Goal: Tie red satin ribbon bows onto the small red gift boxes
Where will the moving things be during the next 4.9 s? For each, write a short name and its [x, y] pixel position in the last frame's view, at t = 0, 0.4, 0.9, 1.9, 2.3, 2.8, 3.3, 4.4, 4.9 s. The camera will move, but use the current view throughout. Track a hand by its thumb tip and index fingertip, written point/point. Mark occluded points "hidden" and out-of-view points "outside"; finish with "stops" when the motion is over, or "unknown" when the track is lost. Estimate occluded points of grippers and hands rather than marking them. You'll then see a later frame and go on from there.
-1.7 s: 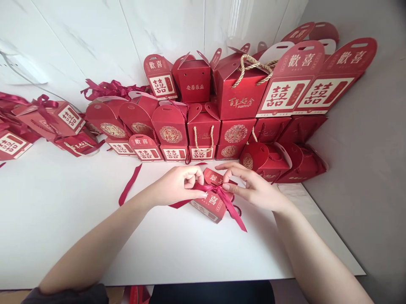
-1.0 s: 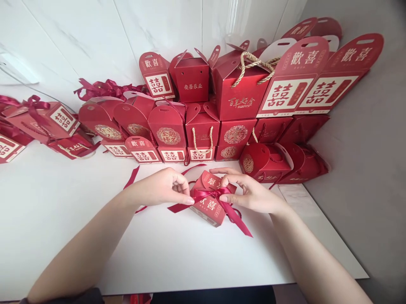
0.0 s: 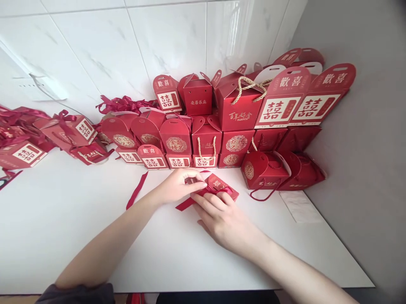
small red gift box: [218, 193] [212, 200] [213, 198] [213, 198] [212, 202] [212, 200] [212, 200] [212, 199] [217, 201]
left hand: [207, 184]/[205, 189] [208, 186]/[204, 187] [204, 190]/[207, 188] [214, 205]/[192, 195] [212, 206]/[192, 196] [209, 206]/[195, 202] [208, 201]/[197, 200] [213, 185]/[198, 198] [216, 207]/[207, 200]
right hand: [201, 220]/[194, 209] [236, 226]/[234, 234] [224, 188]/[225, 189] [224, 185]/[229, 196] [224, 181]/[229, 194] [227, 182]/[233, 196] [228, 182]/[227, 183] [227, 191]/[241, 203] [236, 176]/[235, 182]

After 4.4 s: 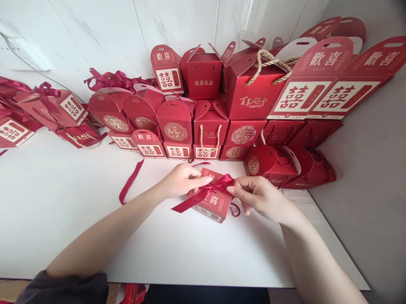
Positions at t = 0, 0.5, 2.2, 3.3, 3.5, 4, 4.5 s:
small red gift box: [213, 197] [219, 199] [204, 203] [218, 197] [217, 199] [217, 199] [210, 199]
red satin ribbon bow: [213, 185] [218, 190] [208, 203] [220, 190] [218, 189] [219, 191] [211, 191]
left hand: [213, 179]/[196, 192] [215, 203]/[205, 194] unknown
right hand: [228, 187]/[243, 200] [241, 171]/[238, 177] [178, 288]/[188, 263] [228, 178]/[233, 191] [227, 179]/[233, 191] [227, 177]/[231, 187] [237, 174]/[241, 183]

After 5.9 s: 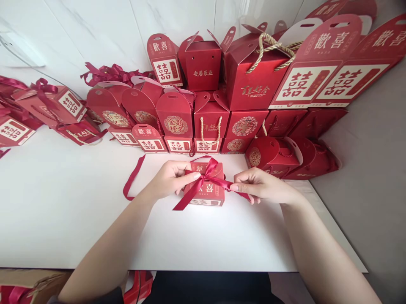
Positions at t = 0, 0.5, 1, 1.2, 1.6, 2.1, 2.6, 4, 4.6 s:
small red gift box: [207, 185] [204, 186] [207, 187] [207, 188] [206, 189] [205, 190] [206, 190] [196, 188] [200, 183]
left hand: [200, 174]/[199, 179] [195, 170]/[187, 184] [200, 174]/[188, 186] [200, 173]/[189, 185] [201, 176]/[193, 182] [203, 185]/[194, 185] [205, 191]/[203, 182] [202, 178]/[192, 180] [193, 169]/[184, 180]
right hand: [231, 188]/[247, 198] [233, 174]/[235, 178] [205, 180]/[207, 180] [206, 180]/[208, 182] [226, 165]/[220, 168] [221, 178]/[222, 188] [221, 173]/[225, 187] [211, 172]/[217, 187] [215, 165]/[213, 162]

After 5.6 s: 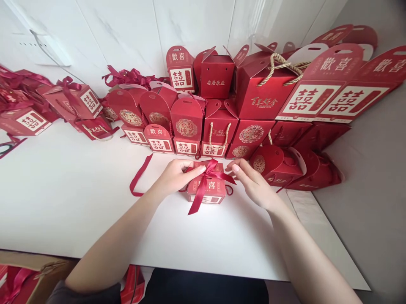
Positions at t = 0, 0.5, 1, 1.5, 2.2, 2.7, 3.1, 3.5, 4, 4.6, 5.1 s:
small red gift box: [206, 183] [207, 184] [206, 185] [207, 188] [207, 188] [208, 189] [208, 190] [207, 189] [213, 186] stops
red satin ribbon bow: [207, 172] [209, 176] [207, 176] [209, 180] [208, 180] [207, 180] [207, 181] [209, 180] [216, 178] [216, 177] [218, 180]
left hand: [205, 168]/[201, 177] [209, 174]/[205, 175] [208, 186]/[208, 175] [208, 190]/[211, 177] [208, 188]/[207, 179] [208, 189]/[197, 183] [203, 175]/[190, 181] [204, 177]/[197, 168] [202, 189]/[197, 198] [195, 183]/[189, 185] [218, 179]/[215, 179]
right hand: [234, 166]/[229, 170] [231, 192]/[237, 187] [225, 158]/[220, 161] [220, 173]/[225, 186] [224, 171]/[227, 187] [211, 181]/[210, 180] [211, 183]/[212, 184] [223, 174]/[220, 173] [227, 173]/[225, 185] [232, 166]/[228, 177] [229, 168]/[236, 184]

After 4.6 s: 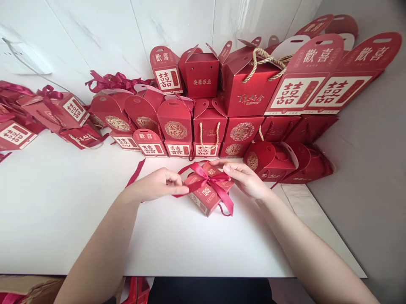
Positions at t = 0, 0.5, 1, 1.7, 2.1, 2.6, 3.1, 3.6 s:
red satin ribbon bow: [209, 180] [211, 183] [208, 181] [208, 183] [209, 187] [209, 186] [205, 180] [200, 182]
left hand: [188, 187]/[182, 190] [211, 181]/[208, 181] [201, 179]/[200, 175] [196, 177]/[196, 171] [200, 181]/[184, 188] [198, 181]/[182, 188] [196, 178]/[179, 186] [193, 181]/[176, 188]
right hand: [223, 167]/[221, 179] [221, 170]/[229, 185] [225, 164]/[221, 172] [225, 175]/[229, 183] [221, 180]/[237, 188] [222, 182]/[238, 188] [226, 169]/[231, 176] [221, 190]/[230, 202]

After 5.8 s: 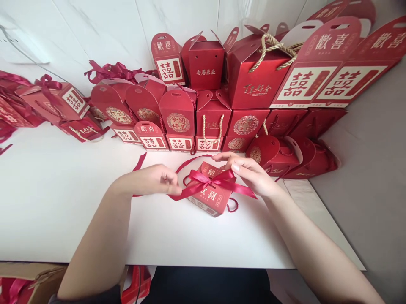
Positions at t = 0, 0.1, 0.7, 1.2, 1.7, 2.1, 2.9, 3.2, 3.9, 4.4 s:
small red gift box: [211, 190] [211, 190] [198, 187] [201, 188] [197, 188] stops
red satin ribbon bow: [211, 182] [212, 182] [202, 175] [202, 179] [200, 179] [201, 180] [200, 178] stops
left hand: [185, 191]/[173, 191] [189, 165]/[186, 168] [202, 175]/[199, 176] [200, 178]/[195, 178] [202, 180]/[197, 179] [201, 179]/[196, 180] [182, 176]/[187, 167] [190, 188]/[182, 180] [187, 181]/[191, 171] [188, 176]/[186, 174]
right hand: [229, 166]/[230, 180] [228, 166]/[233, 181] [210, 196]/[207, 196] [183, 210]/[175, 200] [229, 216]/[218, 225] [225, 191]/[233, 200] [224, 157]/[222, 164] [203, 168]/[209, 175] [211, 170]/[218, 179] [211, 174]/[218, 181]

